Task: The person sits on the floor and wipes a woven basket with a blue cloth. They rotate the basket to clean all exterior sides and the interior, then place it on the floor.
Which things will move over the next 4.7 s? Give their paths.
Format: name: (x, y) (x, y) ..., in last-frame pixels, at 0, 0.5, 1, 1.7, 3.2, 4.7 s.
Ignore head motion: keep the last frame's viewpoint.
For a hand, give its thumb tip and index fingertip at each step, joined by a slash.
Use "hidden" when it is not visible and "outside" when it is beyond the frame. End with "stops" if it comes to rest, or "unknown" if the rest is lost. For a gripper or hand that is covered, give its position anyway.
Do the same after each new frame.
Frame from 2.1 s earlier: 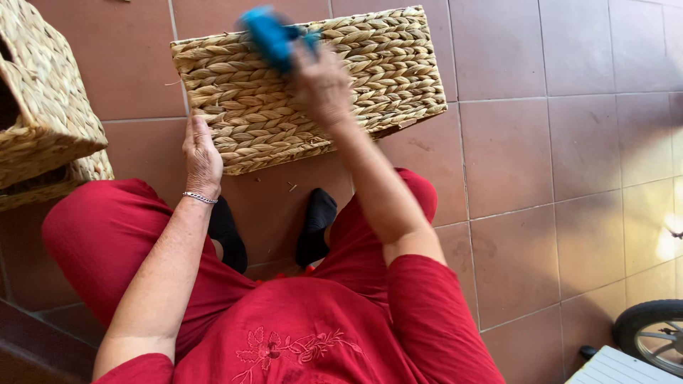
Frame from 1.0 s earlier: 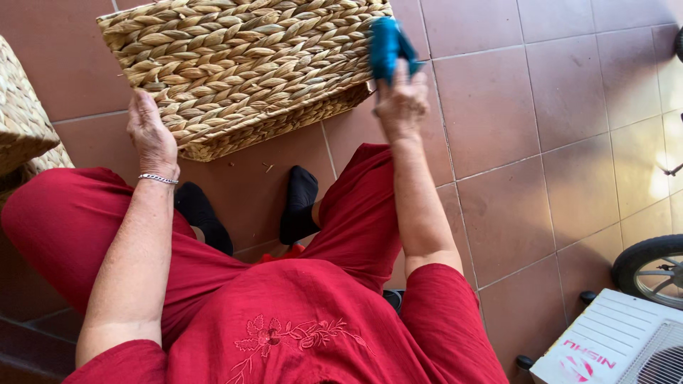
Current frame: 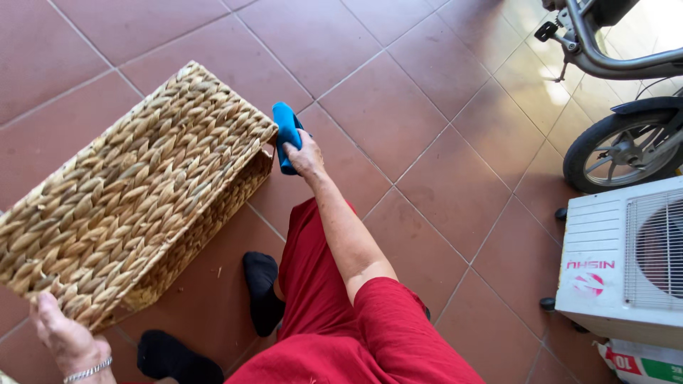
rectangular woven basket: (133, 197) (132, 205) (136, 211) (141, 235) (117, 200) (131, 189)
blue cloth: (286, 135) (280, 141) (280, 136) (268, 139) (153, 276) (192, 207)
left hand: (46, 299)/(41, 284) (90, 294)/(55, 296) (70, 296)/(44, 305) (39, 298)/(22, 316) (85, 291)/(94, 286) (182, 266)/(159, 258)
right hand: (279, 141)/(293, 121) (265, 148)/(282, 124) (262, 150)/(266, 128) (256, 150)/(260, 136) (183, 287)/(164, 272) (208, 221)/(192, 195)

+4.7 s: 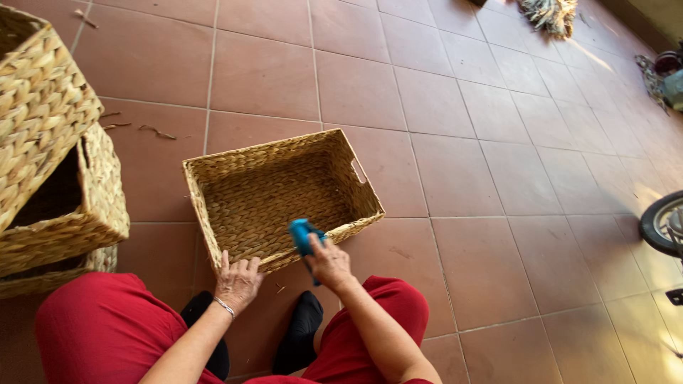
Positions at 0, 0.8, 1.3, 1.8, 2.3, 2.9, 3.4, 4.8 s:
rectangular woven basket: (283, 199) (298, 213) (302, 217) (303, 210) (293, 227) (290, 229) (295, 227) (302, 236)
blue cloth: (306, 239) (286, 209) (389, 167) (221, 271) (365, 197) (333, 205) (323, 226) (367, 198)
left hand: (265, 274)/(257, 256) (237, 208)/(223, 213) (231, 207)/(215, 228) (213, 202)/(201, 223) (207, 205)/(198, 225) (203, 205)/(198, 222) (207, 204)/(200, 225) (220, 221)/(209, 239)
right hand: (307, 256)/(313, 230) (294, 241)/(297, 214) (377, 182)/(392, 164) (250, 296)/(238, 270) (357, 211)/(370, 192) (332, 228)/(342, 207) (316, 254)/(330, 230) (364, 210)/(368, 190)

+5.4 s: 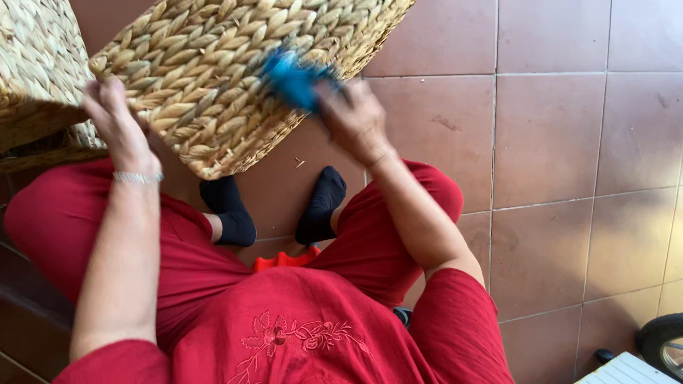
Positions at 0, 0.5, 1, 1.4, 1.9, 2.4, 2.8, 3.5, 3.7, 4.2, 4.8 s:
rectangular woven basket: (245, 66) (299, 87) (298, 117) (289, 103) (328, 130) (325, 147) (321, 150) (320, 159) (329, 158) (352, 169) (352, 155)
blue cloth: (295, 81) (444, 43) (448, 74) (409, 58) (425, 65) (256, 139) (361, 85) (260, 183) (328, 150) (398, 161) (350, 165)
left hand: (111, 81)/(98, 72) (280, 189)/(268, 174) (259, 190)/(249, 182) (249, 191)/(224, 173) (255, 172)/(226, 158) (267, 186)/(223, 161) (294, 208)/(228, 184) (295, 223)/(230, 186) (299, 224)/(237, 192) (324, 247)/(258, 211) (319, 240)/(256, 203)
right hand: (328, 105)/(320, 80) (460, 24)/(453, 13) (462, 50)/(458, 40) (397, 47)/(412, 34) (404, 70)/(440, 50) (275, 167)/(265, 137) (363, 115)/(371, 84) (280, 206)/(266, 182) (342, 178)/(337, 150) (370, 183)/(399, 161) (361, 189)/(360, 165)

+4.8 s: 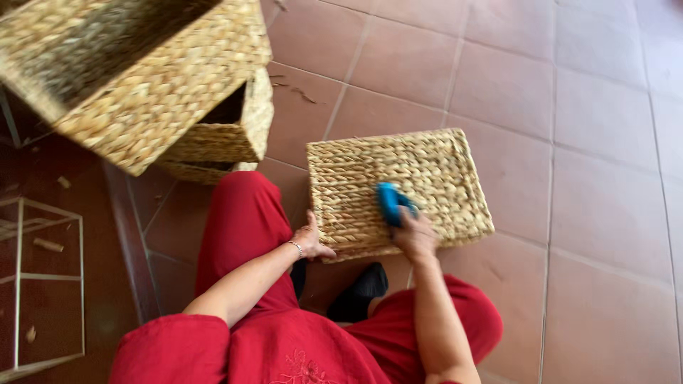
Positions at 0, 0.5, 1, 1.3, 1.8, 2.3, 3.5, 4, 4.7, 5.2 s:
rectangular woven basket: (397, 194) (392, 184) (391, 181) (387, 179) (384, 181) (388, 188) (390, 187) (386, 157) (362, 123) (381, 121)
blue cloth: (393, 203) (371, 187) (427, 150) (470, 161) (301, 177) (316, 229) (485, 192) (481, 191) (439, 188) (380, 143)
left hand: (340, 257)/(307, 204) (339, 251)/(303, 197) (337, 249)/(305, 198) (336, 248)/(305, 200) (334, 248)/(310, 203) (333, 261)/(332, 255) (315, 188)/(336, 197) (311, 149)/(312, 155) (318, 113)/(323, 113) (345, 109)/(363, 125)
right hand: (395, 228)/(401, 206) (356, 213)/(374, 190) (420, 172)/(433, 156) (447, 162)/(473, 160) (308, 204)/(306, 180) (327, 256)/(323, 231) (473, 198)/(501, 192) (473, 186)/(492, 186) (441, 173)/(443, 176) (398, 167)/(413, 135)

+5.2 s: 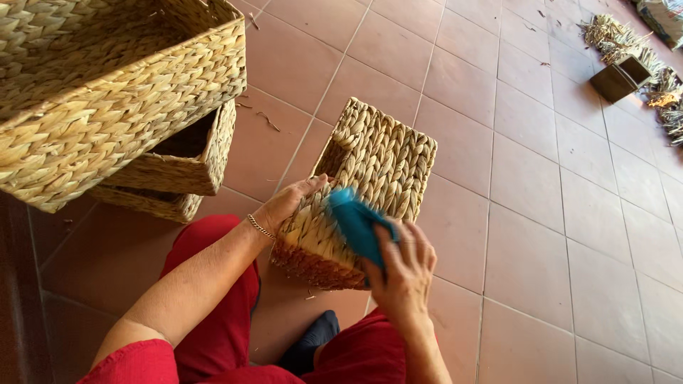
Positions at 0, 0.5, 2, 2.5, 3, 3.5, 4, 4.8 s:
rectangular woven basket: (357, 192) (345, 198) (342, 199) (346, 195) (342, 198) (342, 196) (348, 191) (343, 195)
blue cloth: (361, 226) (391, 119) (394, 125) (365, 242) (395, 137) (400, 142) (370, 249) (395, 107)
left hand: (323, 176)/(337, 191) (323, 177)/(338, 191) (313, 166)/(343, 184) (317, 161)/(347, 174) (318, 166)/(343, 176) (316, 165)/(341, 175) (318, 165)/(343, 174) (314, 168)/(339, 188)
right hand: (377, 254)/(396, 225) (388, 139)/(405, 127) (393, 145)/(410, 132) (363, 272)/(376, 245) (393, 159)/(408, 148) (394, 163)/(410, 149) (366, 280)/(382, 256) (395, 131)/(404, 105)

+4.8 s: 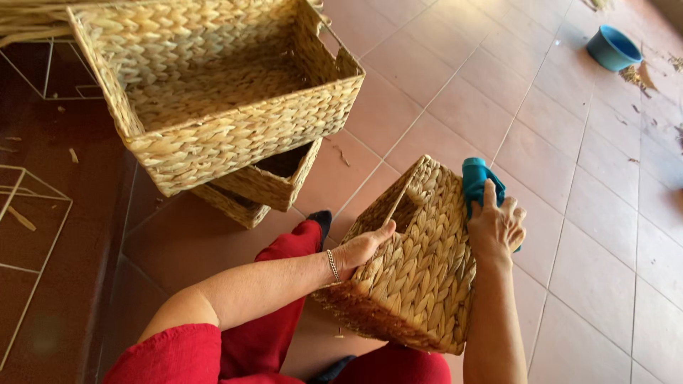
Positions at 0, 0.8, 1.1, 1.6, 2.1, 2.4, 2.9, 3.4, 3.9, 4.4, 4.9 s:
rectangular woven basket: (408, 256) (430, 268) (427, 269) (423, 269) (415, 285) (419, 285) (412, 288) (362, 271) (334, 261) (332, 257) (400, 317)
blue cloth: (480, 185) (398, 318) (407, 298) (418, 272) (429, 356) (467, 271) (445, 325) (439, 372) (385, 330) (378, 362) outside
left hand: (388, 224)/(404, 247) (377, 236)/(412, 258) (381, 238)/(411, 256) (377, 234)/(400, 253) (377, 233)/(393, 249) (380, 238)/(396, 253) (381, 231)/(397, 246) (337, 205)/(344, 214) (291, 211)/(298, 214) (277, 206)/(279, 213) (334, 255)/(338, 258)
right hand: (474, 207)/(490, 184) (394, 355)/(407, 324) unknown

